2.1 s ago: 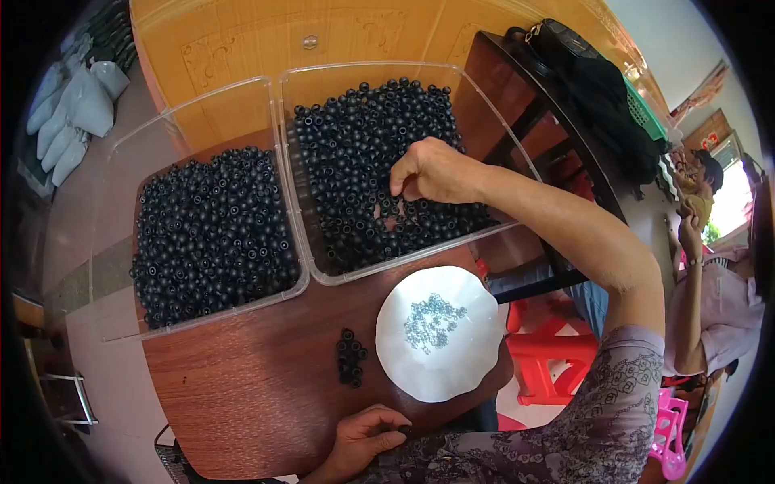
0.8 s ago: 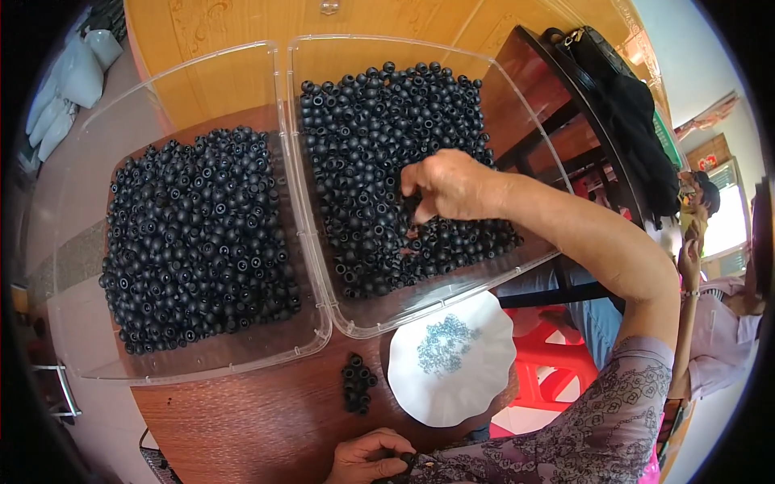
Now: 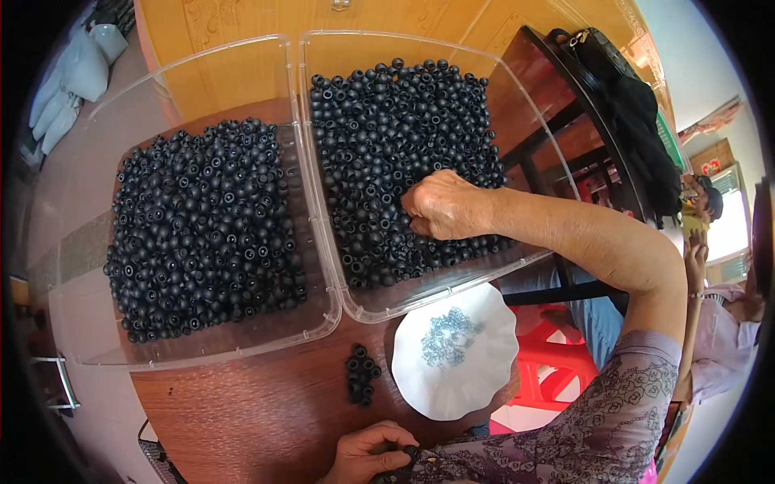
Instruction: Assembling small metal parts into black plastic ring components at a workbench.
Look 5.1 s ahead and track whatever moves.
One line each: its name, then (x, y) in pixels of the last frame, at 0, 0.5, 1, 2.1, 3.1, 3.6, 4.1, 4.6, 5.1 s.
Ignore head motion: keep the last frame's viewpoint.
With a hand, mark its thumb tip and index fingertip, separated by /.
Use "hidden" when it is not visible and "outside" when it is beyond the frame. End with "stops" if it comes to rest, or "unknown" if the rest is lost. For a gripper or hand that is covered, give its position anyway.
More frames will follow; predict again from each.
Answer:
black plastic bead shell: (412, 453) (404, 434) (402, 427) (418, 439) (410, 434) (412, 438) (416, 432) stops
black plastic ring insert: hidden (507, 199) (473, 409) (429, 447) (416, 433) (417, 433) (419, 433) (420, 433) hidden
left hand: (411, 456)/(414, 443) (403, 438)/(404, 427) (399, 432)/(401, 421) (416, 445)/(417, 432) (407, 435)/(410, 426) (407, 438)/(411, 431) (412, 434)/(414, 425) (406, 435)/(414, 426) (413, 434)/(416, 424)
right hand: (420, 223)/(425, 216) (522, 204)/(513, 197) (483, 410)/(466, 402) (435, 448)/(435, 443) (417, 439)/(426, 434) (416, 438)/(425, 440) (418, 432)/(427, 432) stops

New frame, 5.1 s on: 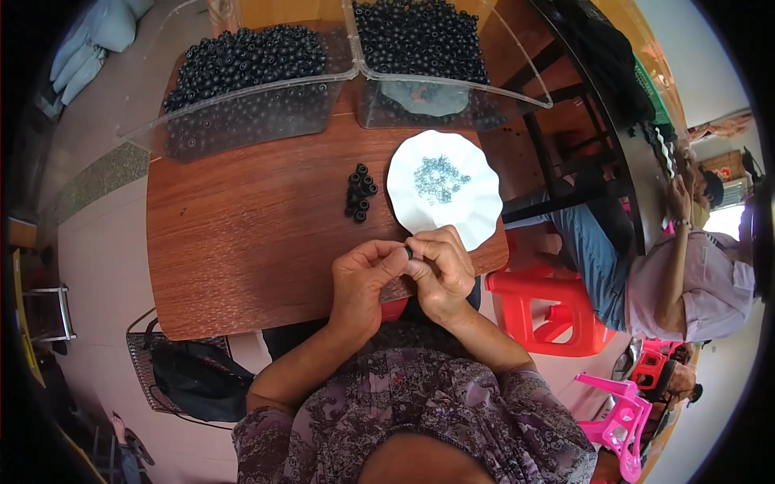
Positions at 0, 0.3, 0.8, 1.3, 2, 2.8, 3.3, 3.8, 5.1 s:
black plastic bead shell: (350, 211) (350, 211) (350, 211) (348, 214) (344, 218) (405, 254) (411, 251) (396, 244) (392, 243)
left hand: (401, 255)/(404, 249) (396, 257)/(398, 252) (236, 63)/(231, 41) (340, 227)/(349, 210) (344, 227)/(348, 208) (404, 261)/(402, 235) (407, 254)/(411, 244) (393, 246)/(397, 235) (388, 246)/(393, 233)
right hand: (403, 260)/(415, 244) (409, 267)/(415, 243) (425, 256)/(428, 246) (430, 256)/(437, 244) (430, 254)/(435, 246) (412, 267)/(414, 251) (421, 268)/(423, 251) (430, 211)/(435, 202) (418, 235)/(418, 228)

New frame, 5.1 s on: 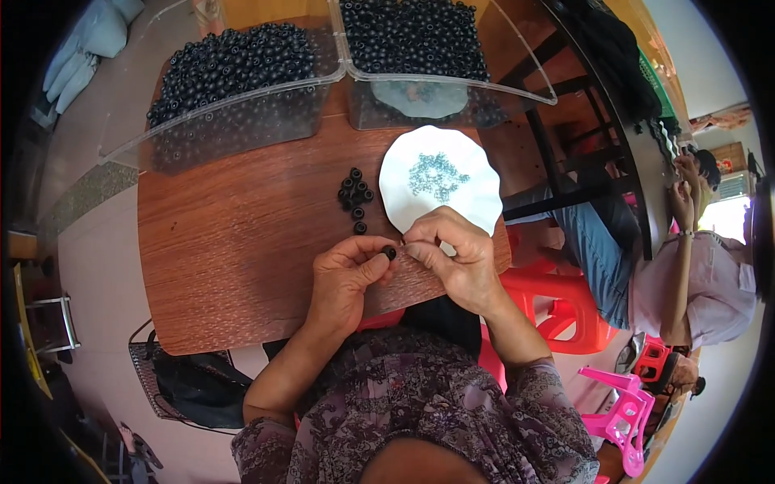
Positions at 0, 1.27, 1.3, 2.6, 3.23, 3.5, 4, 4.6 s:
black plastic bead shell: (389, 253) (371, 272) (374, 274) hidden (367, 293) (367, 292) (366, 283) (403, 264)
black plastic ring insert: hidden hidden hidden hidden hidden hidden (470, 58) (452, 239)
left hand: (384, 256)/(389, 242) (370, 271)/(373, 263) (371, 275)/(373, 267) (366, 300)/(374, 292) (366, 295)/(376, 288) (367, 293)/(374, 286) (362, 286)/(366, 278) (396, 270)/(405, 256)
right hand: (415, 245)/(415, 238) (491, 35)/(485, 29) (481, 33)/(476, 28) (445, 79)/(434, 78) (437, 104)/(430, 98) (434, 104)/(429, 98) (479, 64)/(469, 55) (458, 248)/(450, 222)

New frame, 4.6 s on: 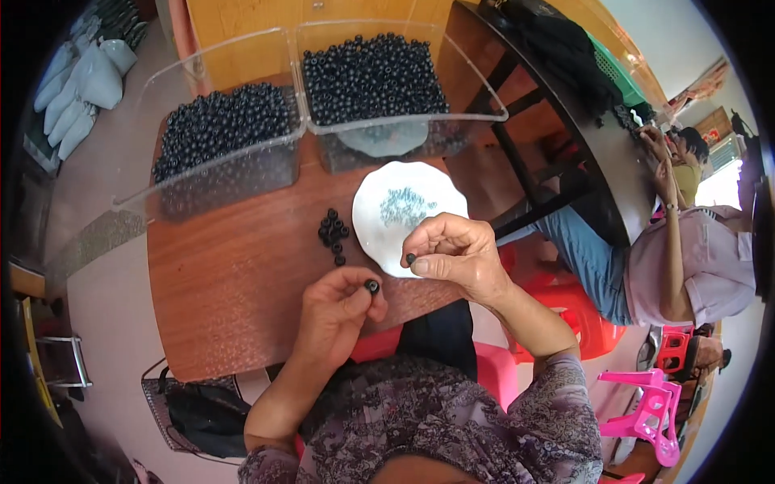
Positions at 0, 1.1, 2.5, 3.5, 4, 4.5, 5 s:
black plastic ring insert: (411, 259) (390, 295) hidden hidden hidden hidden hidden
black plastic bead shell: (339, 260) (339, 260) (339, 260) (339, 260) (344, 263) (349, 278) (371, 271)
left hand: (365, 291)/(373, 279) (378, 302)/(384, 287) (373, 294)/(375, 287) (193, 135)/(187, 116) (342, 272)/(343, 260) (342, 275)/(349, 271) (360, 269)/(373, 263)
right hand: (416, 266)/(408, 244) (396, 300)/(395, 287) (379, 290)/(382, 286) (394, 277)/(392, 270) (403, 283)/(400, 273) (388, 284)/(386, 270) (377, 280)/(374, 263)

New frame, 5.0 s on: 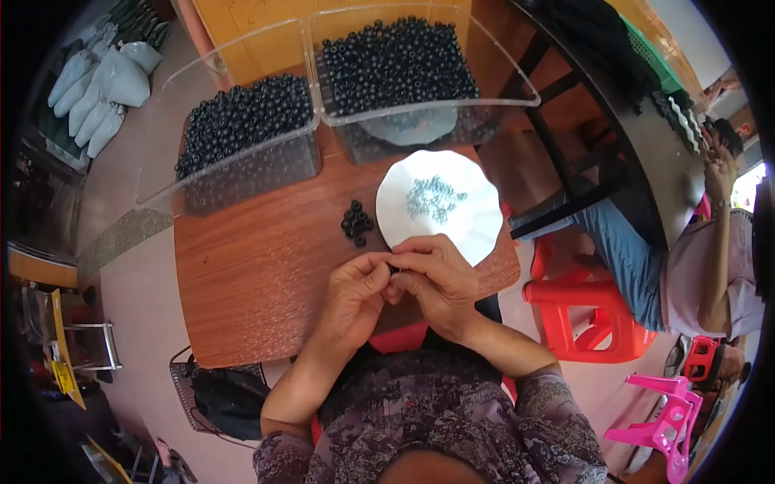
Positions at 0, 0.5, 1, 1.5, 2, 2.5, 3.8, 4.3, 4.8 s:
black plastic bead shell: (394, 267) (400, 277) (404, 281) (402, 279) (400, 275) (400, 274) (407, 248) (407, 248) (403, 254)
left hand: (383, 265)/(397, 258) (391, 277)/(403, 274) (400, 282)/(407, 278) (397, 281)/(406, 276) (395, 278)/(405, 271) (397, 274)/(405, 268) (403, 248)/(410, 244) (406, 251)/(410, 242) (399, 256)/(404, 246)
right hand: (400, 277)/(396, 260) (469, 187)/(468, 168) (435, 224)/(427, 213) (428, 228)/(416, 217) (433, 230)/(426, 221) (435, 233)/(428, 222) (434, 244)/(429, 235) (429, 250)/(429, 244) (417, 262)/(410, 244)

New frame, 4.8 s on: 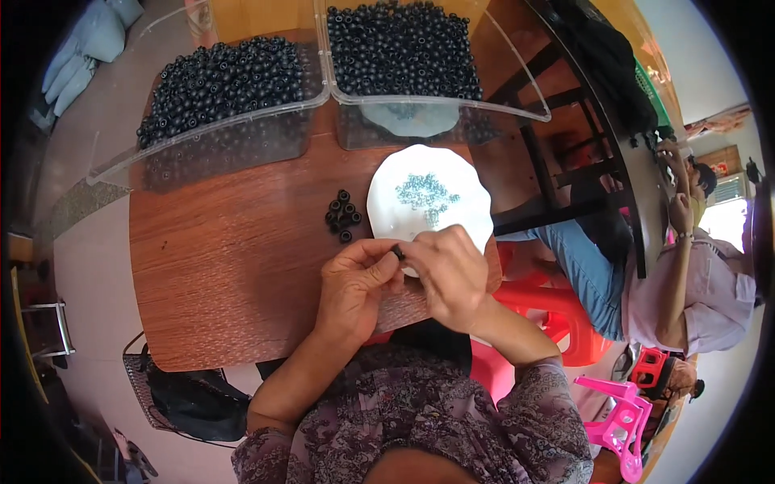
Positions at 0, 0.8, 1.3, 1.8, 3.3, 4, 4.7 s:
black plastic bead shell: (398, 253) (379, 308) (370, 316) (371, 317) (402, 280) stops
left hand: (393, 254)/(397, 243) (377, 310)/(382, 300) (369, 316)/(377, 308) (370, 317)/(378, 309) (391, 282)/(400, 271) (399, 288)/(408, 277) (397, 290)/(403, 276)
right hand: (414, 263)/(411, 244) (441, 85)/(433, 86) (436, 108)/(428, 109) (426, 114)/(424, 110) (426, 285)/(422, 270) (420, 298)/(420, 285) (414, 292)/(414, 275)

